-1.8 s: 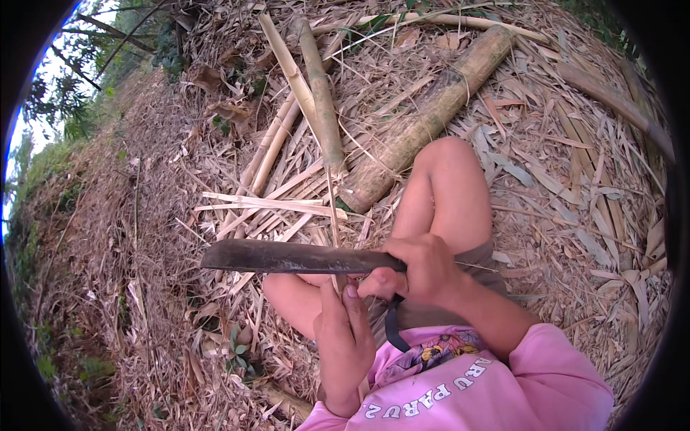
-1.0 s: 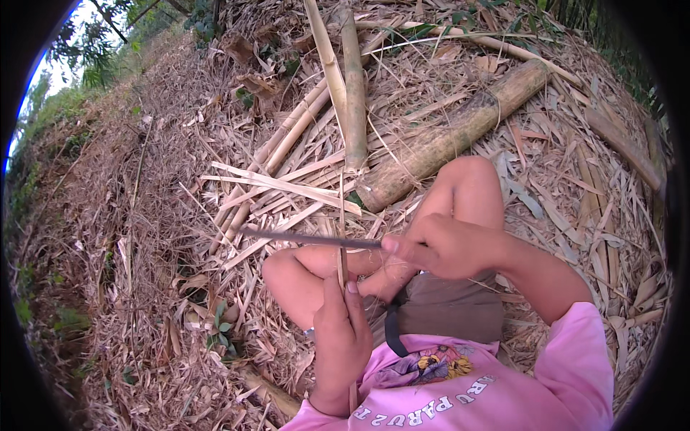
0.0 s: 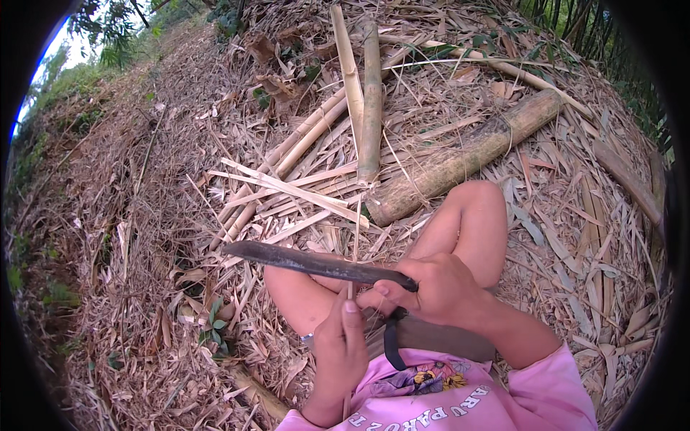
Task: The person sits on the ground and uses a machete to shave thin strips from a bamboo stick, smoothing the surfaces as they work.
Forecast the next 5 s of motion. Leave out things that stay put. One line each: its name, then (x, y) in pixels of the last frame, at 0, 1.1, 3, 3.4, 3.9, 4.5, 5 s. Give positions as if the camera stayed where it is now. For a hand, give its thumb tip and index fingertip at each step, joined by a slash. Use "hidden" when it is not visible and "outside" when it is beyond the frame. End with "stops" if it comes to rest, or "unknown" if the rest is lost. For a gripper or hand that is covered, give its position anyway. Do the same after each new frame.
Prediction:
machete: (334, 267) (341, 289) (363, 298) (331, 266) (330, 294) (322, 261) (334, 282)
flat split bamboo stick: (351, 302) (348, 318) (364, 328) (350, 315) (349, 322) (349, 319) (358, 324)
left hand: (347, 300)/(361, 288) (361, 311)/(361, 289) (367, 310)/(375, 342) (348, 310)/(359, 318) (342, 312)/(359, 318) (335, 316)/(348, 334) (362, 315)/(386, 294)
right hand: (380, 287)/(397, 280) (375, 288)/(410, 254) (400, 289)/(420, 262) (394, 277)/(419, 284) (399, 284)/(417, 301) (401, 285)/(393, 315) (390, 290)/(415, 292)

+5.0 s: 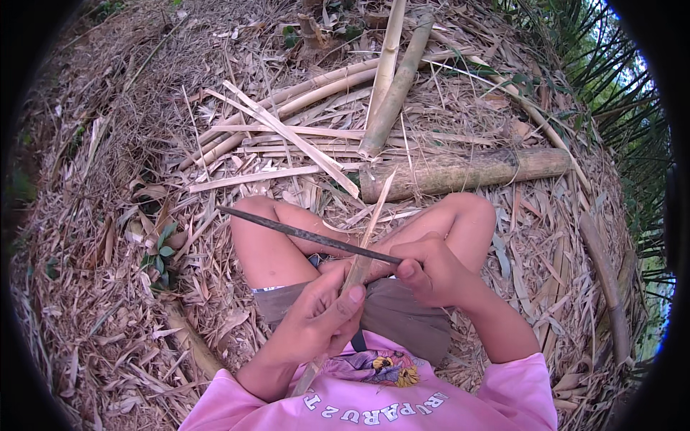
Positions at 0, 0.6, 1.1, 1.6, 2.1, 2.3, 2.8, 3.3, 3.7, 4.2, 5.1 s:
machete: (329, 242) (332, 230) (360, 205) (321, 254) (341, 247) (350, 245) (543, 131) (302, 262) (320, 278) (543, 142) (334, 252)
flat split bamboo stick: (345, 296) (317, 282) (335, 286) (337, 292) (333, 290) (335, 298) (310, 273) (323, 301) (328, 307) (306, 282) (336, 300)
left hand: (360, 288)/(379, 272) (327, 267)/(340, 261) (350, 276)/(362, 284) (350, 274)/(372, 273) (348, 273)/(354, 290) (350, 271)/(340, 301) (315, 246)/(335, 271) (329, 267)/(345, 283) (337, 280)/(346, 301) (305, 271)/(317, 294) (361, 281)/(357, 277)
right hand: (395, 270)/(406, 279) (379, 212)/(412, 200) (403, 237)/(413, 239) (362, 276)/(381, 262) (377, 251)/(420, 226) (386, 248)/(426, 220) (549, 168)/(522, 193) (343, 284)/(378, 255) (351, 283)/(392, 254) (527, 168)/(519, 199) (374, 284)/(383, 271)

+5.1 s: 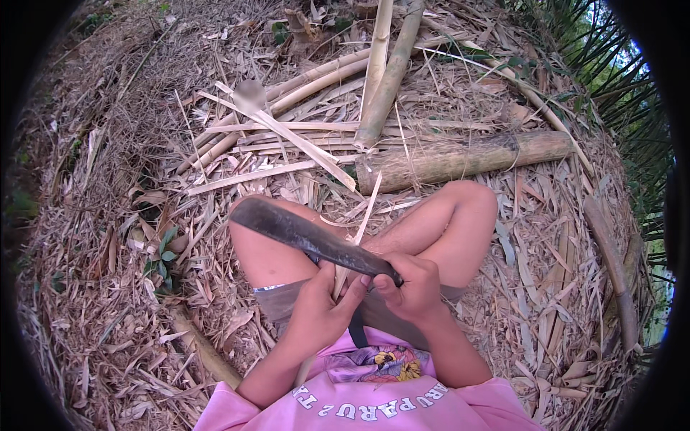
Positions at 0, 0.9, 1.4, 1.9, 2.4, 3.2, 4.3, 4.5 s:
machete: (329, 248) (417, 122) (345, 259) (493, 148) (327, 275) (444, 97) (344, 259) (380, 181)
flat split bamboo stick: (334, 296) (334, 290) (335, 303) (330, 305) (332, 323) (294, 307) (333, 307) (320, 310)
left hand: (358, 276)/(354, 272) (343, 277)/(351, 280) (348, 277)/(355, 273) (338, 271)/(363, 298) (342, 283)/(360, 312) (297, 266)/(320, 293) (356, 283)/(352, 277) (342, 285)/(342, 289)
right hand: (370, 279)/(381, 265) (442, 181)/(435, 207) (379, 265)/(417, 239) (492, 195)/(467, 218) (376, 283)/(399, 258) (447, 118)/(438, 157) (379, 255)/(409, 222) (398, 194)/(423, 181)

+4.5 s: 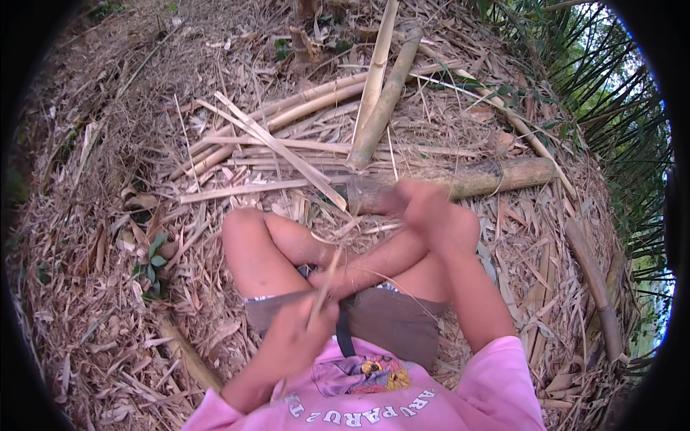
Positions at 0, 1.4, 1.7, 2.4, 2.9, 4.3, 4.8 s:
machete: (372, 201) (380, 190) (378, 215) (511, 190) (473, 189) (488, 175) (468, 180)
flat split bamboo stick: (313, 318) (294, 253) (220, 321) (372, 186) (390, 174) stops
left hand: (334, 295)/(333, 300) (319, 231)/(322, 246) (270, 252)/(264, 255) (447, 179)/(443, 173) (445, 181)/(440, 176) stops
right hand: (388, 214)/(412, 203) (374, 233)/(363, 238) (370, 252)/(362, 257) (506, 216)/(504, 221) (472, 209)/(473, 213) (478, 198)/(479, 203) (467, 204)/(471, 207)

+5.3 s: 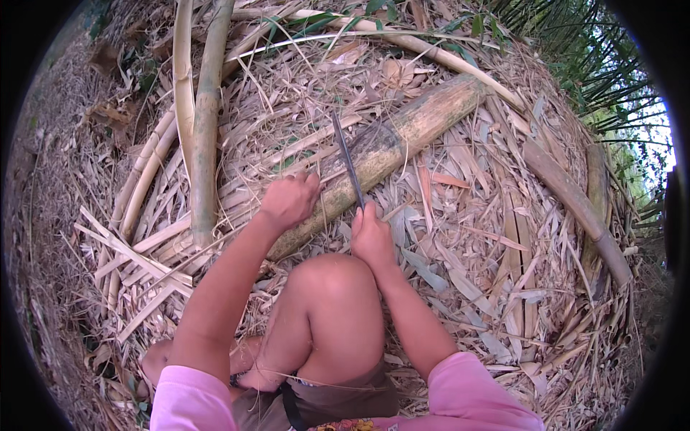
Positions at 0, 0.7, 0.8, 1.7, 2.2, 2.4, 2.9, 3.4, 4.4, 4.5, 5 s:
machete: (354, 178) (355, 170) (365, 174) (349, 256) (264, 322) (309, 318) (257, 315) (209, 323) (235, 383) (237, 387) (219, 420)
flat split bamboo stick: (237, 231) (235, 232) (235, 232) hidden hidden (45, 322) (177, 398) (208, 404) (245, 422) (250, 420) (235, 430)
right hand: (360, 212)/(366, 211) (365, 209)/(367, 215) (370, 216)/(372, 223) (359, 310)/(357, 299) (271, 372)/(271, 353) (292, 363)/(292, 347) (247, 353)/(239, 351) (215, 366)/(216, 369) (290, 402)/(266, 393) (282, 405)/(273, 388) outside/(256, 412)

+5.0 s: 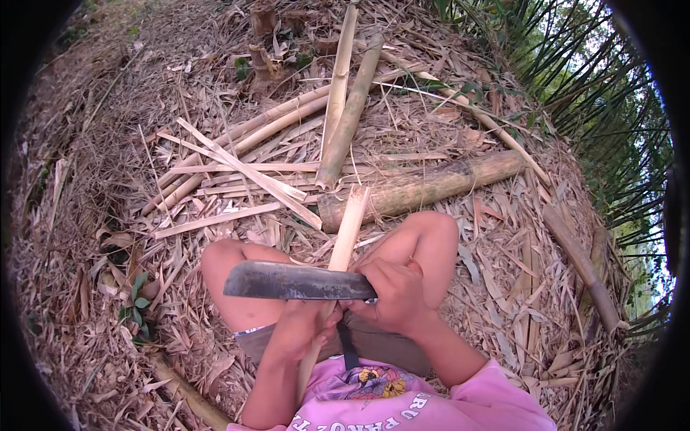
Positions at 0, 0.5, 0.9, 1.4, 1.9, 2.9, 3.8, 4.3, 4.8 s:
machete: (321, 284) (323, 302) (340, 264) (327, 287) (372, 195) (445, 129) (341, 254) (336, 222) (388, 222)
flat split bamboo stick: (329, 302) (332, 311) (330, 309) (325, 312) (326, 320) (330, 313) (318, 313) (300, 301) (317, 314)
left hand: (328, 292)/(344, 302) (333, 302)/(343, 312) (333, 298)/(340, 282) (326, 295)/(343, 299) (319, 298)/(333, 333) (332, 308)/(344, 318) (318, 293)/(329, 301) (299, 282)/(309, 280) (317, 308)/(335, 329)
right hand: (337, 306)/(368, 279) (340, 304)/(376, 275) (359, 280)/(388, 260) (346, 294)/(384, 266) (380, 233)/(402, 232) (444, 164)/(436, 195) (360, 263)/(398, 227) (310, 275)/(315, 275) (354, 259)/(349, 269)

